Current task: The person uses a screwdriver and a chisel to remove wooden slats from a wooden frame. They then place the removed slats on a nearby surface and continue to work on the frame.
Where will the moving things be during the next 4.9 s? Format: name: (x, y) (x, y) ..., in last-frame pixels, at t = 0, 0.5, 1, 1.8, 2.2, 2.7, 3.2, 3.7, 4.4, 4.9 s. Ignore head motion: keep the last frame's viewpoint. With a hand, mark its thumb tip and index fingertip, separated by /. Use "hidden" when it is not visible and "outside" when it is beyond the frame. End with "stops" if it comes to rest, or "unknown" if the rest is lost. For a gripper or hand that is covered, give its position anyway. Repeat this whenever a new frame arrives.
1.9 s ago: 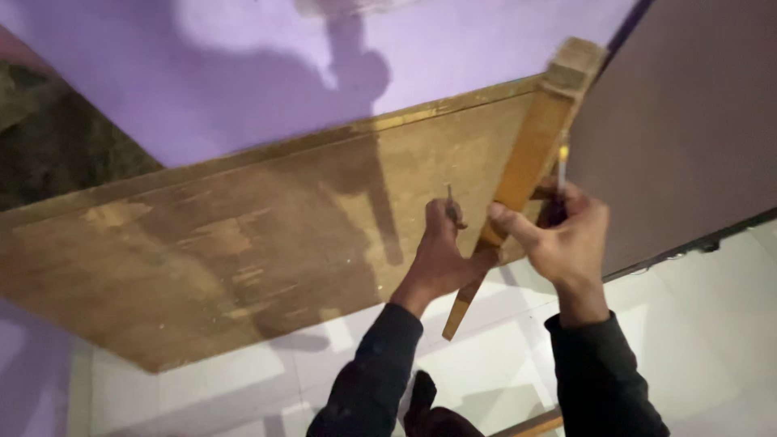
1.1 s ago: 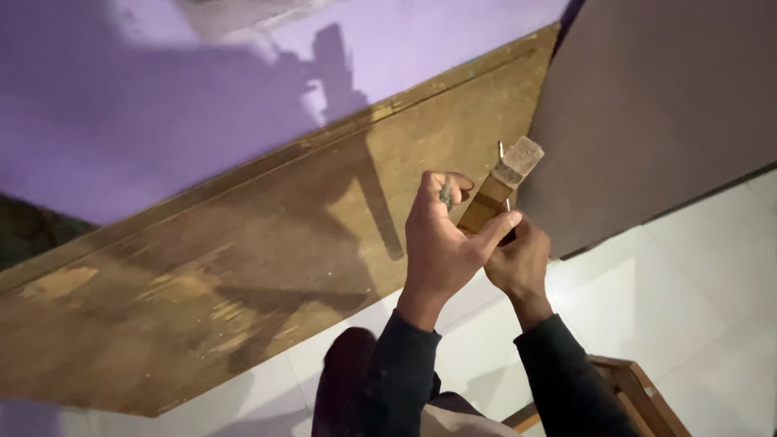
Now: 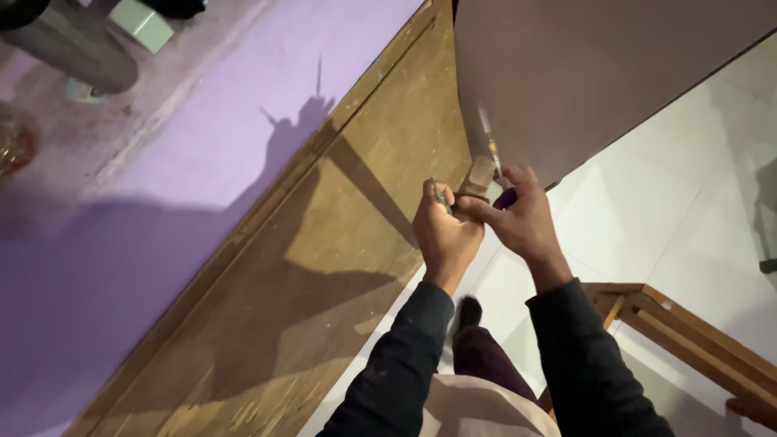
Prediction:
wooden slat: (474, 188) (485, 159) (484, 172) (440, 157) (422, 157) (396, 155) (396, 166) stops
small clear-handled screwdriver: (438, 198) (445, 176) (462, 195) (430, 157) (404, 149) (368, 156) (382, 137) (406, 124) (476, 141) (499, 147)
purple-handled flat screwdriver with yellow band: (495, 158) (490, 144) (486, 161) (454, 152) (451, 161) (443, 157) (450, 135) (449, 113) (511, 136) (532, 149)
left hand: (469, 197)/(449, 200) (477, 176)/(458, 179) (471, 198)/(460, 201) (433, 169)/(433, 141) (408, 168)/(401, 133) (361, 158)/(363, 128) (387, 142)/(381, 135) (404, 131)/(405, 128) (479, 144)/(480, 134) (505, 144)/(507, 126)
right hand: (459, 200)/(487, 171) (469, 179)/(499, 161) (469, 190)/(489, 177) (448, 170)/(453, 164) (440, 171)/(443, 165) (432, 166)/(436, 162) (448, 158)/(443, 136) (457, 127)/(447, 141) (522, 145)/(520, 159) (542, 152)/(535, 155)

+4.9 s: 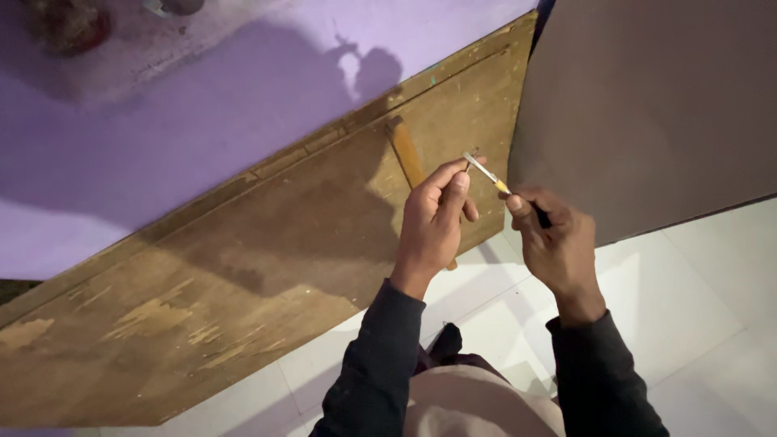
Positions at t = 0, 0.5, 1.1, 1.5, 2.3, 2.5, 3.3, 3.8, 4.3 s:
small clear-handled screwdriver: (464, 174) (461, 172) (389, 153) (357, 175) (366, 165) (377, 173) (364, 149) (411, 170) (502, 202)
purple-handled flat screwdriver with yellow band: (505, 191) (508, 188) (461, 189) (410, 210) (432, 181) (423, 193) (451, 218) (510, 206) (584, 201)
left hand: (466, 171)/(482, 158) (454, 174)/(468, 177) (386, 154)/(402, 145) (375, 174)/(385, 175) (363, 174)/(380, 141) (373, 181)/(392, 150) (356, 154)/(378, 141) (403, 181)/(418, 168) (497, 211)/(507, 193)
right hand: (511, 196)/(509, 198) (520, 182)/(501, 211) (472, 190)/(454, 216) (414, 218)/(406, 239) (422, 230)/(424, 217) (419, 231)/(422, 223) (448, 249)/(464, 243) (495, 239)/(507, 236) (569, 235)/(574, 226)

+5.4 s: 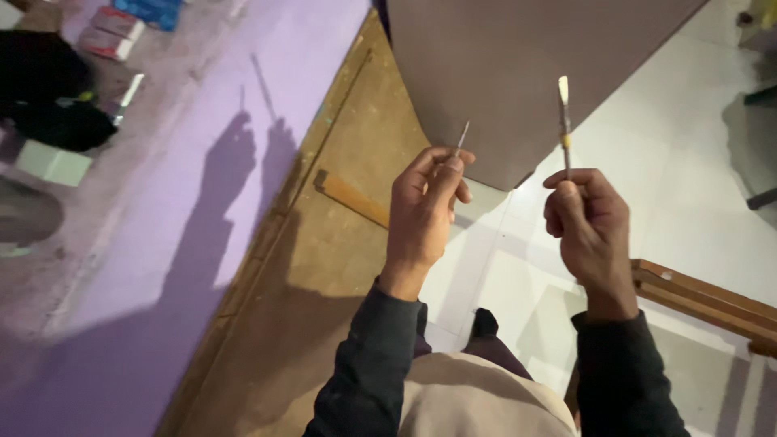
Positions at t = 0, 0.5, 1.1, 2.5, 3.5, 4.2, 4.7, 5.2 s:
small clear-handled screwdriver: (458, 148) (393, 154) (333, 325) outside outside outside outside outside
purple-handled flat screwdriver with yellow band: (566, 152) (521, 130) (415, 219) outside outside outside outside outside
left hand: (458, 158)/(473, 157) (397, 164)/(389, 151) (345, 344)/(325, 306) outside outside outside outside outside
right hand: (564, 181)/(549, 187) (522, 158)/(507, 163) (438, 246)/(430, 246) outside outside outside outside outside

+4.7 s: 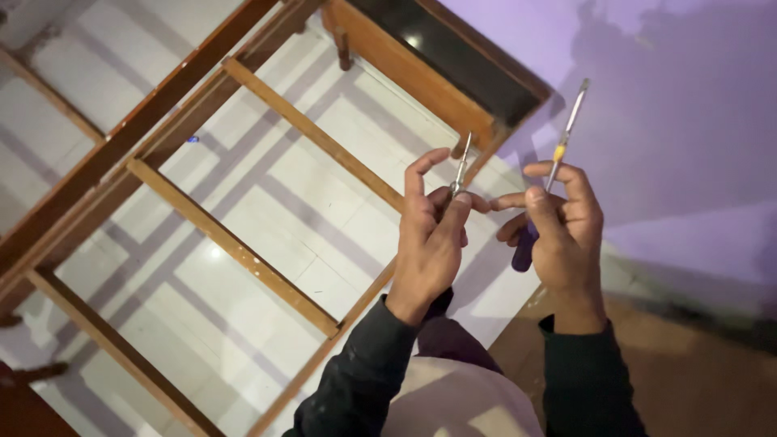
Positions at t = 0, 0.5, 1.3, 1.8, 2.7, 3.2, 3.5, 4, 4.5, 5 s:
wooden slat: (318, 137) (318, 137) (318, 137) (318, 137) (318, 137) (318, 137) (329, 146) (320, 137) (327, 124) (398, 180)
small clear-handled screwdriver: (459, 178) (465, 127) (410, 54) (396, 45) (351, 113) (368, 180) (375, 185) (375, 189) (371, 181) (388, 188)
purple-handled flat screwdriver with yellow band: (554, 170) (552, 91) (469, 56) (472, 48) (422, 105) (427, 176) (413, 192) (409, 196) (418, 185) (430, 215)
left hand: (459, 199)/(448, 160) (472, 140)/(464, 126) (406, 77)/(417, 66) (397, 70)/(398, 58) (354, 118)/(359, 117) (374, 180)/(376, 183) (380, 184)/(383, 190) (380, 189)/(384, 192) (378, 183)/(381, 189) (395, 192)/(398, 197)
right hand: (532, 186)/(530, 171) (543, 111)/(525, 93) (463, 75)/(451, 78) (466, 65)/(455, 67) (424, 110)/(419, 121) (407, 186)/(419, 192) (399, 209)/(414, 199) (404, 215)/(413, 201) (413, 206)/(423, 193) (426, 238)/(433, 249)

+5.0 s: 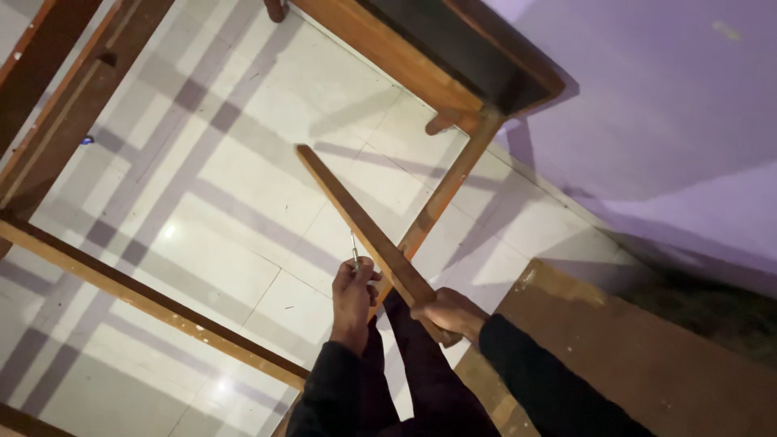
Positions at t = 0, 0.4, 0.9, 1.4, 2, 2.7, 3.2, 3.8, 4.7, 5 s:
wooden slat: (368, 233) (389, 256) (457, 260) (566, 315) (632, 325) (657, 350) (712, 351) outside outside outside
small clear-handled screwdriver: (356, 257) (420, 317) (472, 345) (626, 422) outside outside hidden hidden outside outside
purple-handled flat screwdriver with yellow band: (414, 281) (436, 338) (471, 343) (572, 390) (652, 376) (716, 365) outside outside outside outside
left hand: (366, 264)/(371, 266) (445, 379)/(422, 318) (477, 367)/(504, 303) (607, 416)/(708, 395) outside unknown
right hand: (412, 314)/(421, 322) (404, 283)/(394, 306) (468, 253)/(444, 276) (629, 287)/(537, 310) (631, 355)/(596, 366) (632, 355)/(675, 297) (716, 394)/(747, 323) outside outside outside

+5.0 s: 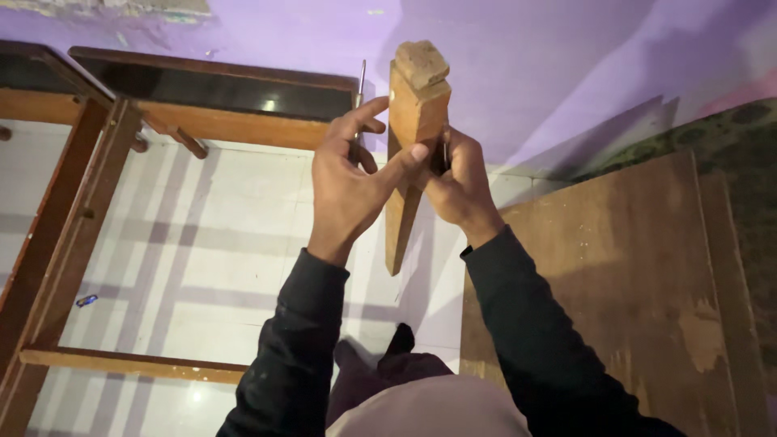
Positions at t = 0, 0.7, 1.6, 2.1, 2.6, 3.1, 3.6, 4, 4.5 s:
wooden slat: (410, 152) (352, 258) (327, 309) (327, 283) (348, 260) (397, 201) (406, 164) (371, 149) (361, 154)
small clear-handled screwdriver: (359, 103) (290, 242) (255, 288) (267, 278) (284, 243) (336, 187) (352, 160) (321, 152) (302, 148)
purple-handled flat screwdriver with yellow band: (446, 148) (405, 236) (367, 275) (389, 275) (396, 225) (433, 160) (457, 121) (415, 115) (396, 116)
left hand: (422, 151)/(387, 100) (378, 256)/(325, 234) (323, 311)/(298, 271) (340, 296)/(309, 263) (348, 251)/(320, 229) (400, 185)/(362, 169) (410, 145)/(372, 139) (382, 141)/(341, 137) (360, 131)/(324, 125)
right hand: (405, 160)/(412, 148) (364, 245)/(362, 237) (344, 295)/(328, 269) (349, 298)/(346, 244) (361, 237)/(353, 219) (406, 177)/(391, 172) (418, 138)/(401, 128) (384, 131)/(368, 122) (363, 127)/(353, 121)

